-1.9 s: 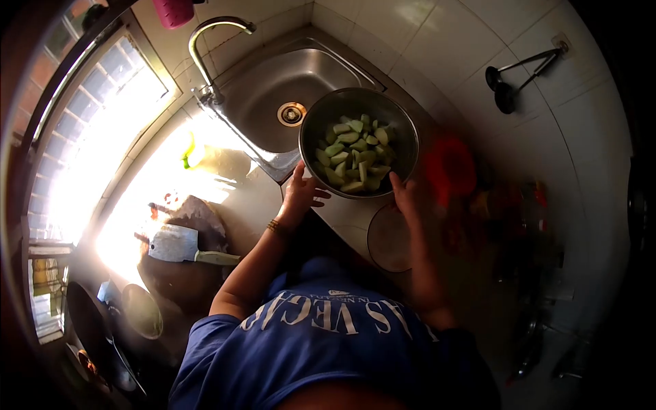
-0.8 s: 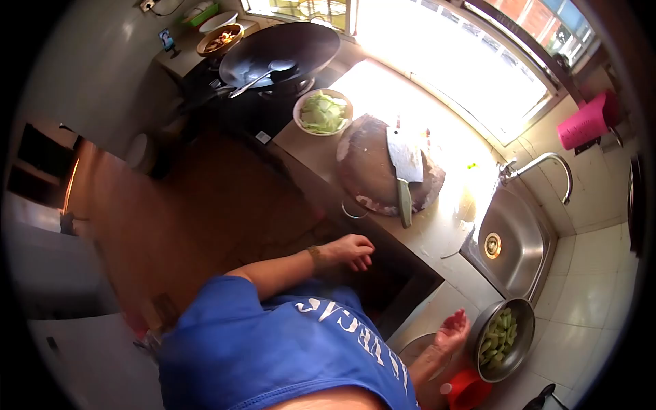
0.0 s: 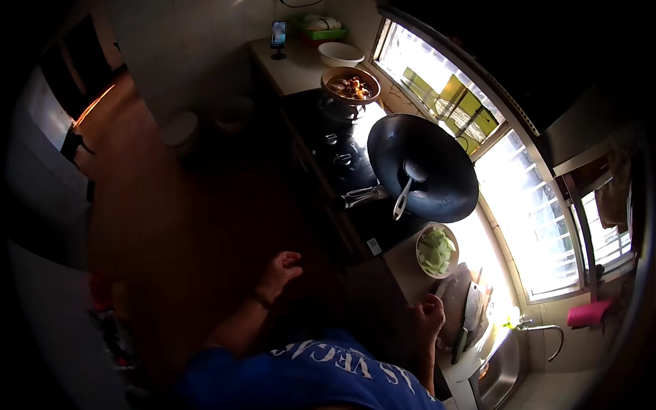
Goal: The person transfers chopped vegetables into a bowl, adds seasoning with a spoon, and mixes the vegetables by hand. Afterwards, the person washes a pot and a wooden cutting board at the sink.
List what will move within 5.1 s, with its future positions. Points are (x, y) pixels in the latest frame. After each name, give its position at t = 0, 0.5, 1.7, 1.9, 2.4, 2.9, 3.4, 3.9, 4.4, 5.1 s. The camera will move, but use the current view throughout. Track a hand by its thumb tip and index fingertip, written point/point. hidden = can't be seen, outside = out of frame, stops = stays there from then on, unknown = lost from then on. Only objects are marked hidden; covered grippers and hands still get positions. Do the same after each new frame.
black pot: hidden hidden hidden hidden hidden hidden hidden outside outside (497, 405)
left hand: (299, 271)/(298, 259) (315, 287)/(313, 275) (329, 290)/(326, 290) (328, 311)/(326, 309) outside outside outside outside outside (508, 369)/(509, 362)
right hand: (419, 304)/(428, 297) (402, 299)/(409, 287) (322, 366)/(327, 365) (277, 383)/(282, 382) (212, 392)/(210, 387) (194, 358)/(186, 352) (200, 390)/(201, 383) outside outside outside

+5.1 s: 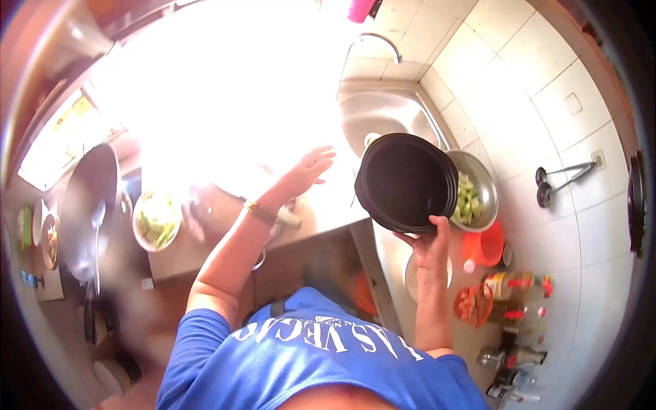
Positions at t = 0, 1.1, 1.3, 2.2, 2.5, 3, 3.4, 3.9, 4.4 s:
black pot: (406, 183) (397, 105) (394, 108) (373, 97) (375, 101) (376, 118) (376, 120) (378, 115) (388, 113)
left hand: (332, 161)/(332, 149) (368, 92)/(375, 99) (375, 95)/(374, 104) (360, 97)/(339, 102) (358, 105)/(340, 104) (357, 105)/(360, 103) (363, 109)/(356, 106) (362, 102)/(358, 95) (388, 126)/(387, 125)
right hand: (434, 216)/(421, 203) (423, 117)/(411, 122) (422, 112)/(424, 113) (376, 134)/(372, 135) (390, 133)/(382, 131) (390, 107)/(384, 85) (387, 108)/(386, 94) (399, 122)/(397, 119) (415, 112)/(423, 112)

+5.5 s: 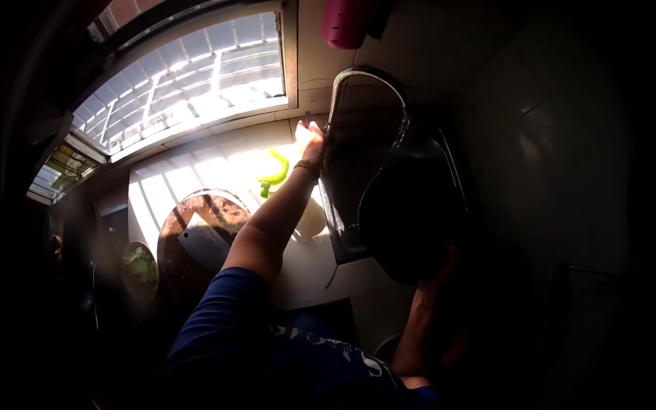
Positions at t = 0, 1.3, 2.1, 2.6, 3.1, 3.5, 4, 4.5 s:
black pot: (412, 218) (395, 184) (393, 173) (392, 166) (393, 154) (394, 153) (391, 166) (391, 158)
left hand: (315, 122)/(308, 124) (327, 146)/(323, 124) (306, 137)/(315, 122) (310, 139)/(318, 123) (311, 140)/(320, 123) (307, 140)/(319, 122) (307, 139)/(318, 121) (303, 111)/(302, 116)
right hand: (437, 248)/(440, 242) (422, 211)/(416, 202) (417, 187)/(411, 181) (410, 190)/(405, 186) (412, 183)/(406, 175) (416, 183)/(409, 178) (410, 194)/(403, 188) (411, 190)/(406, 183)

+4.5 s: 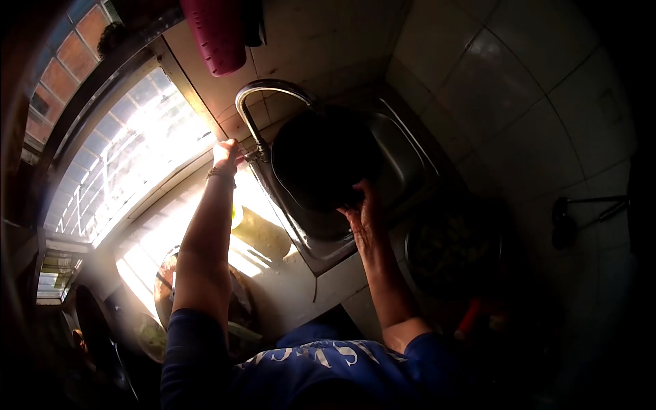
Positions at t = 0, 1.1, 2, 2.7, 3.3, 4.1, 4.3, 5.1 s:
black pot: (324, 158) (292, 233) (140, 333) (120, 276) (126, 265) stops
cleaver with pale green handle: (179, 296) (179, 296) (179, 296) (179, 296) (179, 296) (197, 319) (249, 315) (280, 282)
round wooden cutting board: (203, 296) (203, 296) (203, 296) (203, 296) (203, 296) (203, 296) (201, 314) (202, 325)
left hand: (234, 139)/(236, 143) (250, 288)/(248, 259) (147, 354)/(146, 345) (126, 292)/(129, 288) (133, 285)/(135, 280) (207, 364)/(215, 364) (209, 359)/(219, 358) (191, 372)/(200, 373)
right hand: (355, 184)/(351, 177) (328, 272)/(333, 256) (184, 340)/(186, 318) (243, 345)/(239, 333) (276, 326)/(257, 315) (245, 343)/(227, 320) (288, 353)/(283, 331) (242, 330)/(230, 324)

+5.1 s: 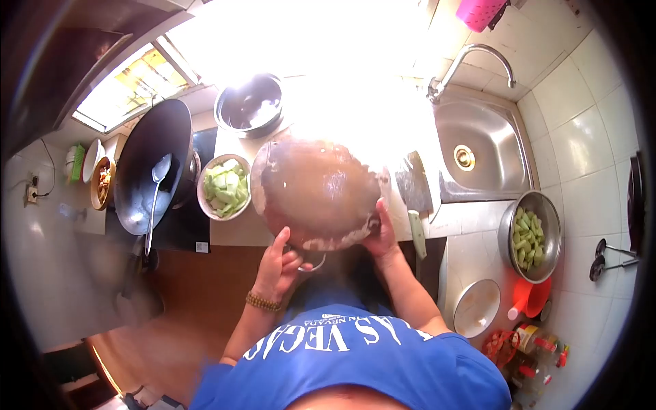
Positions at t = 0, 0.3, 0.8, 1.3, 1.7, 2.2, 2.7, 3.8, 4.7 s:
round wooden cutting board: (320, 191) (336, 188) (468, 148) (489, 139) (497, 130) (475, 142) (498, 153) (469, 169) (209, 334)
chrome faucet handle: (433, 90) (433, 90) (429, 87) (426, 85) (465, 84) (465, 84) (424, 84) (424, 97) (424, 97)
left hand: (285, 229)/(294, 236) (292, 246)/(308, 252) (427, 85)/(424, 92) (423, 72)/(425, 72) (480, 93)/(479, 101) (470, 94)/(480, 110) (430, 65)/(419, 70) (407, 200)/(420, 205) outside/(164, 403)
right hand: (381, 206)/(360, 201) (393, 237)/(378, 224) (502, 200)/(497, 184) (516, 179)/(513, 172) (515, 164)/(516, 163) (501, 175)/(500, 172) (526, 182)/(521, 175) (481, 206)/(482, 178) (186, 350)/(173, 337)

